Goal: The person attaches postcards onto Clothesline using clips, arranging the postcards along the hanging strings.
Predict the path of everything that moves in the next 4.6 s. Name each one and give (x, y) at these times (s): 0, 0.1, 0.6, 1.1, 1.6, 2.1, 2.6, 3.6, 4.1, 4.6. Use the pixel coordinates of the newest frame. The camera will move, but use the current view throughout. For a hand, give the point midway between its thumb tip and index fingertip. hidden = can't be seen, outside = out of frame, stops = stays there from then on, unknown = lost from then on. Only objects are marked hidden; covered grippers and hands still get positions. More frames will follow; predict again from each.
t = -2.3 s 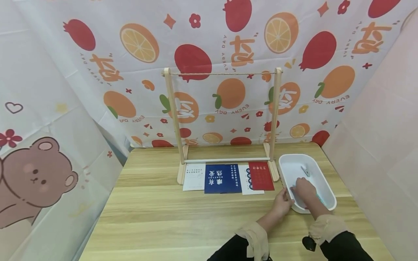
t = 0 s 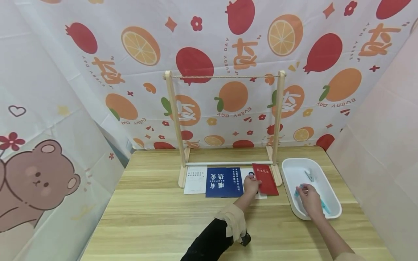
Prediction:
red postcard: (265, 179) (266, 179) (264, 177) (233, 149) (201, 115) (188, 103) stops
light blue clothespin: (297, 193) (297, 193) (298, 195) (300, 190) (280, 141) (219, 86) (195, 66) (191, 72) stops
left hand: (247, 180) (249, 180) (247, 182) (217, 158) (187, 128) (173, 117) (173, 117) (176, 119) (222, 164) (276, 191)
right hand: (291, 187) (291, 187) (291, 190) (295, 185) (277, 135) (211, 75) (185, 56) (186, 62) (244, 132) (299, 195)

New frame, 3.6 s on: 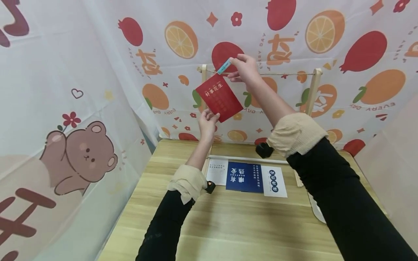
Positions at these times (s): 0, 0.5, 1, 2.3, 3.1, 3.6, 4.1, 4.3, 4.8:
red clothespin: (340, 216) (340, 216) (340, 216) (327, 209) (332, 202) (334, 197) (335, 197) (332, 197) (330, 198)
left hand: (206, 111) (246, 159) (299, 190) (306, 203) (305, 201) (305, 199) stops
right hand: (223, 57) (272, 128) (323, 197) (316, 211) (316, 201) (317, 197) (318, 197) (319, 196) (322, 196)

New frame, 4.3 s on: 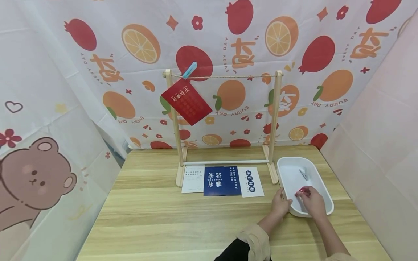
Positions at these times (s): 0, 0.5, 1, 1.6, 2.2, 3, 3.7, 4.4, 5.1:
white postcard with blue circles: (251, 181) (251, 181) (251, 181) (252, 182) (257, 175) (237, 143) (214, 108) (207, 103) (207, 103)
red clothespin: (302, 192) (300, 193) (299, 193) (299, 195) (298, 195) (289, 161) (231, 74) (213, 71) (212, 73)
left hand: (279, 195) (279, 195) (266, 189) (236, 176) (238, 164) (217, 133) (188, 106) (180, 101) (180, 101)
right hand: (291, 191) (293, 191) (293, 191) (291, 193) (291, 193) (285, 159) (225, 66) (205, 62) (203, 64)

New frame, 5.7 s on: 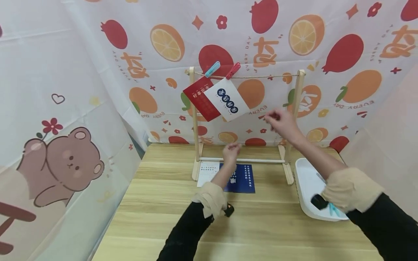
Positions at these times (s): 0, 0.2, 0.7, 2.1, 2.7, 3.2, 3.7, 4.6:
gray clothespin: (324, 199) (324, 199) (324, 199) (316, 187) (308, 191) stops
left hand: (230, 144) (251, 160) (295, 194) (294, 198) (294, 199) (294, 199) (262, 186) (241, 180)
right hand: (256, 116) (282, 149) (316, 199) (300, 188) (293, 186) (296, 187) (300, 186) (300, 185)

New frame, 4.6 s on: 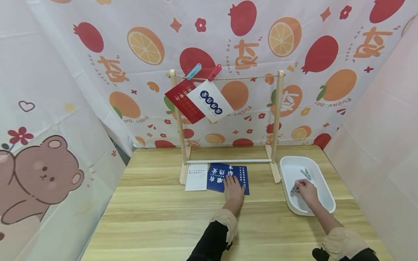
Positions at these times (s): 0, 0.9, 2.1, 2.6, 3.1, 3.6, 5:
navy postcard with long white text: (239, 179) (242, 179) (235, 117) (228, 103) stops
gray clothespin: (294, 190) (295, 190) (292, 121) (245, 70) (238, 70) (236, 74) (236, 73)
left hand: (229, 182) (235, 182) (219, 125) (210, 110) (209, 111) (209, 111) (280, 195)
right hand: (286, 183) (288, 184) (283, 116) (237, 61) (230, 61) (228, 64) unknown

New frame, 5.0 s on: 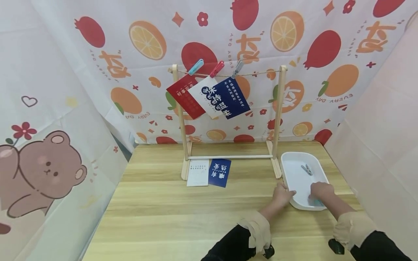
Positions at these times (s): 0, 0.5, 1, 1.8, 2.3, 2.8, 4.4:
blue postcard with four large characters: (219, 173) (219, 173) (219, 173) (219, 173) (219, 173) (219, 173) (242, 180)
light blue clothespin: (313, 200) hidden hidden (294, 179) stops

